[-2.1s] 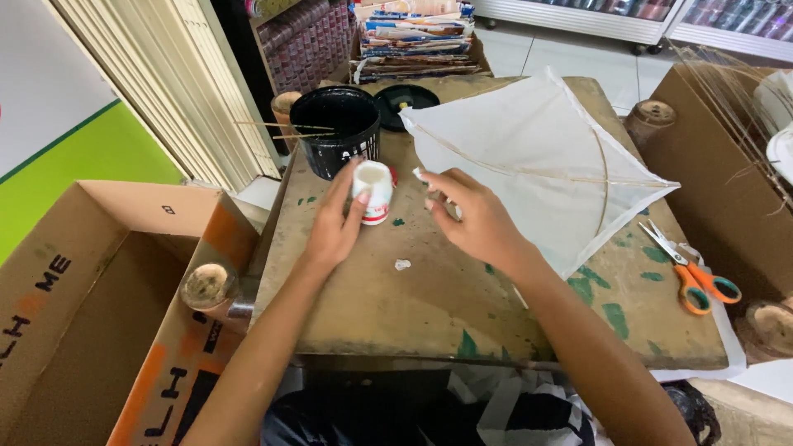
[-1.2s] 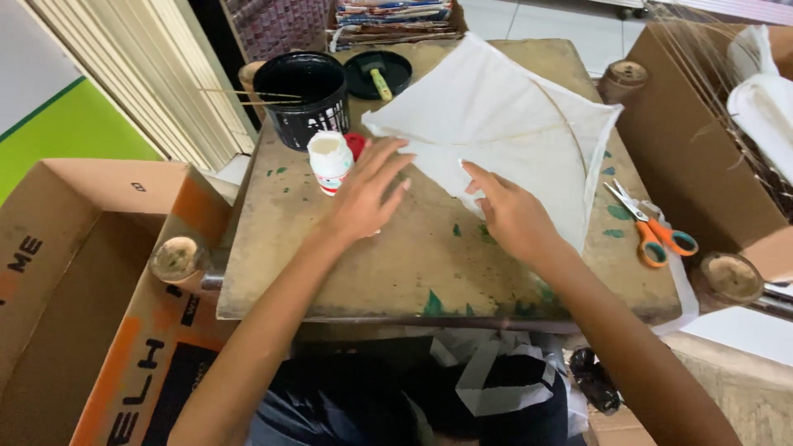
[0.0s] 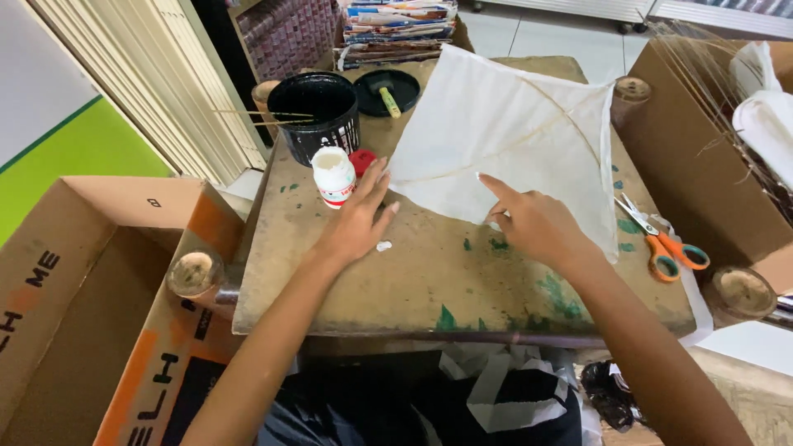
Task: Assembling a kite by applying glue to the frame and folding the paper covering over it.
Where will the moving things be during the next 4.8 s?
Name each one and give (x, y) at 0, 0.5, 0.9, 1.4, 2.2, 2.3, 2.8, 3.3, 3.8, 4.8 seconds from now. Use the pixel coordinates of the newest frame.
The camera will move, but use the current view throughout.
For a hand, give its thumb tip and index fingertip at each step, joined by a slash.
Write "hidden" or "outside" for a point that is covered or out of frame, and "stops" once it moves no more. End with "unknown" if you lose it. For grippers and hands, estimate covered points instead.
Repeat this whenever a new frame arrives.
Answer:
white paper kite with bamboo frame: (511, 146) (504, 136) (502, 138) (509, 149) (510, 141) (511, 140) (521, 132) (521, 129) (518, 132) (524, 136)
left hand: (394, 206)/(390, 174) (397, 221)/(403, 194) (405, 217)/(410, 206) (386, 194)/(407, 159) (430, 202)/(441, 184) (420, 200)/(434, 184) (432, 188)/(444, 164) (431, 189)/(440, 171) (429, 192)/(438, 169) (452, 195)/(434, 172)
right hand: (503, 220)/(482, 179) (450, 223)/(429, 190) (491, 208)/(472, 181) (531, 243)/(506, 195) (471, 229)/(454, 204) (474, 231)/(458, 207) (457, 211)/(453, 177) (459, 222)/(453, 191) (463, 239)/(456, 202) (489, 271)/(489, 229)

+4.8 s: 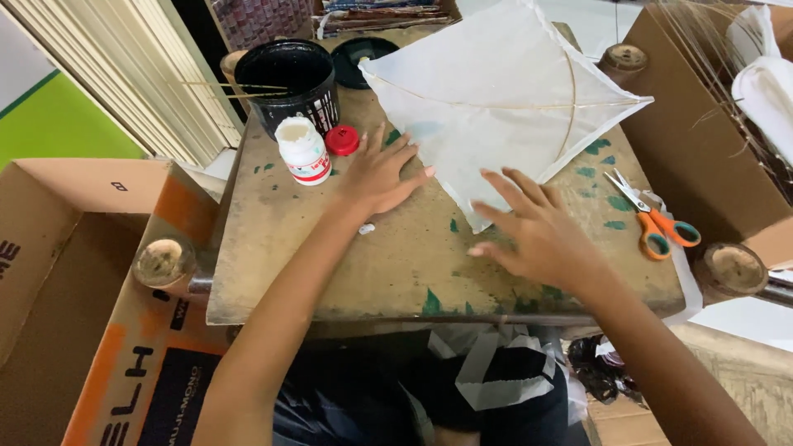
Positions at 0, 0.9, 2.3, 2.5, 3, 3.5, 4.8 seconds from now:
white glue jar with red label: (302, 151) (302, 151) (302, 151) (302, 151) (302, 151) (306, 152) (335, 165)
left hand: (434, 172)/(416, 149) (437, 168)/(418, 149) (437, 160)/(417, 144) (426, 150)/(413, 123) (367, 112)/(363, 84) (286, 167)/(277, 134) (321, 185)/(319, 147)
right hand: (474, 253)/(474, 208) (465, 271)/(479, 219) (475, 235)/(464, 203) (464, 221)/(448, 185) (425, 150)/(415, 111) (308, 169)/(291, 134) (368, 187)/(346, 176)

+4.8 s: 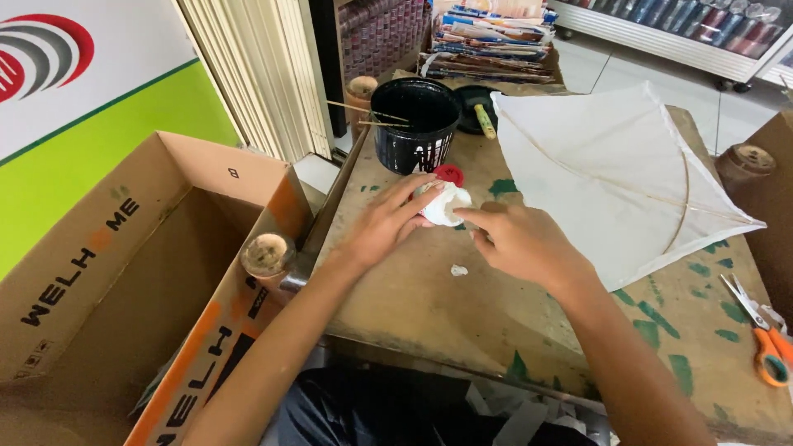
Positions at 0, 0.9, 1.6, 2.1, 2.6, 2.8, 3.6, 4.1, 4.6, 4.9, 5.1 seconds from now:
white glue jar with red label: (444, 203) (434, 197) (436, 198) (439, 198) (411, 194) stops
left hand: (432, 220)/(443, 186) (425, 215)/(428, 175) (428, 217)/(434, 180) (431, 218)/(436, 179) (410, 195)/(381, 144) (433, 217)/(424, 177) (501, 217)/(507, 184) (510, 202)/(523, 172) (509, 205)/(522, 183) (507, 209)/(513, 189) (504, 212)/(514, 190)
right hand: (480, 234)/(458, 218) (478, 214)/(460, 195) (487, 218)/(459, 209) (486, 218)/(455, 209) (506, 206)/(495, 179) (540, 238)/(542, 194) (604, 289)/(590, 246) (595, 256)/(595, 218) (575, 243)/(575, 205) (539, 236)/(530, 201) (532, 243)/(532, 197)

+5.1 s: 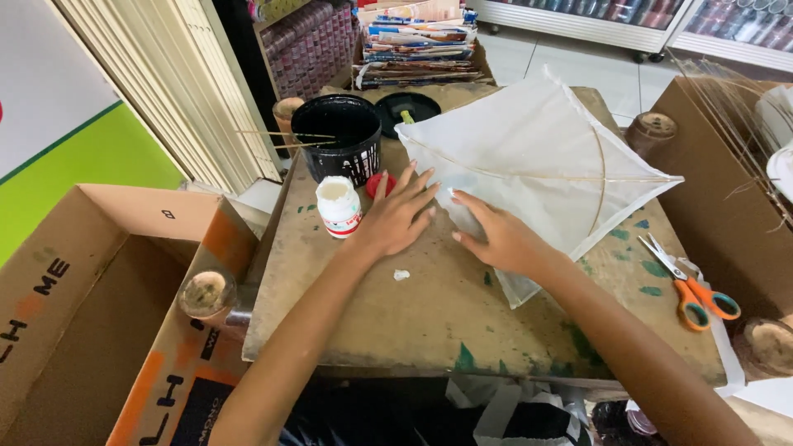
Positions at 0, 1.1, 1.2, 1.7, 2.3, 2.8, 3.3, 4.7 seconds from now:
left hand: (433, 211)/(440, 187) (430, 197)/(434, 192) (433, 196)/(437, 192) (449, 214)/(447, 220) (428, 236)/(442, 212) (435, 241)/(443, 224) (435, 244)/(442, 224) (445, 239)/(438, 221)
right hand: (458, 237)/(452, 193) (500, 261)/(499, 206) (500, 260)/(497, 205) (498, 260)/(486, 208) (497, 271)/(468, 231) (472, 272)/(456, 234) (492, 301)/(493, 268) (498, 324)/(506, 279)

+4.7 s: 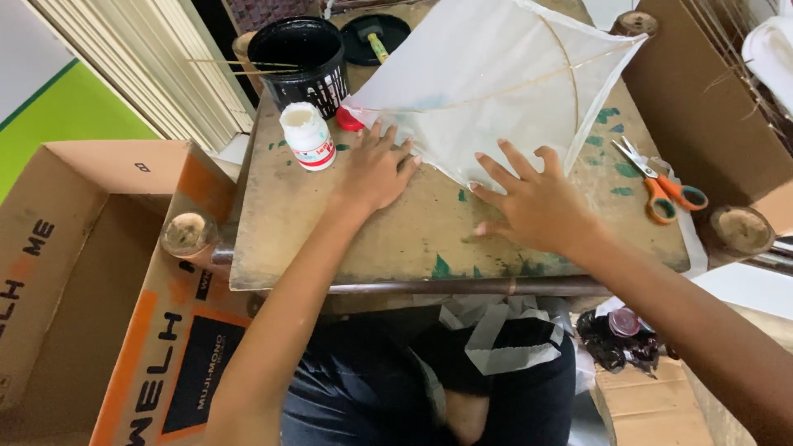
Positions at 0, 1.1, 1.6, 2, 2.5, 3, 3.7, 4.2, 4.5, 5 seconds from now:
white glue jar with red label: (307, 136) (307, 136) (305, 137) (322, 138) (343, 147) (343, 149) (335, 143) (328, 139) (309, 147) (304, 145)
left hand: (418, 158)/(412, 143) (280, 129)/(279, 96) (290, 155)/(278, 115) (312, 157)/(299, 111) (331, 166)/(327, 124) (331, 169)/(324, 128) (324, 162)/(313, 121) (316, 156)/(304, 119) (310, 150)/(260, 101) (363, 161)/(361, 136)
right hand: (472, 233)/(479, 191) (328, 133)/(297, 107) (313, 144)/(296, 124) (330, 149)/(315, 136) (378, 162)/(356, 144) (381, 170)/(352, 150) (374, 143)/(352, 127) (373, 139)/(351, 127) (385, 117)/(369, 90) (450, 157)/(442, 129)

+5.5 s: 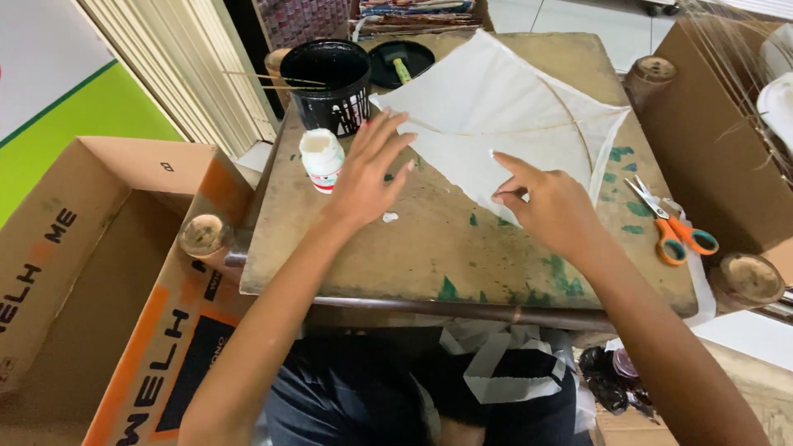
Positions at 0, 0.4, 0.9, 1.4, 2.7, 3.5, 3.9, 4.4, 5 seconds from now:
white paper kite with bamboo frame: (508, 131) (510, 137) (512, 132) (509, 128) (517, 126) stops
left hand: (411, 164)/(416, 138) (411, 177)/(407, 150) (414, 179)/(405, 147) (401, 191)/(404, 167) (402, 191)/(404, 169) (403, 191)/(405, 170) (403, 191)/(403, 171) (395, 184)/(399, 168) (395, 184)/(401, 168)
right hand: (505, 200)/(493, 160) (499, 213)/(485, 167) (478, 204)/(480, 161) (431, 221)/(420, 178) (443, 227)/(432, 184) (439, 236)/(437, 191) (460, 243)/(473, 205) (415, 224)/(413, 182) (420, 228)/(419, 182)

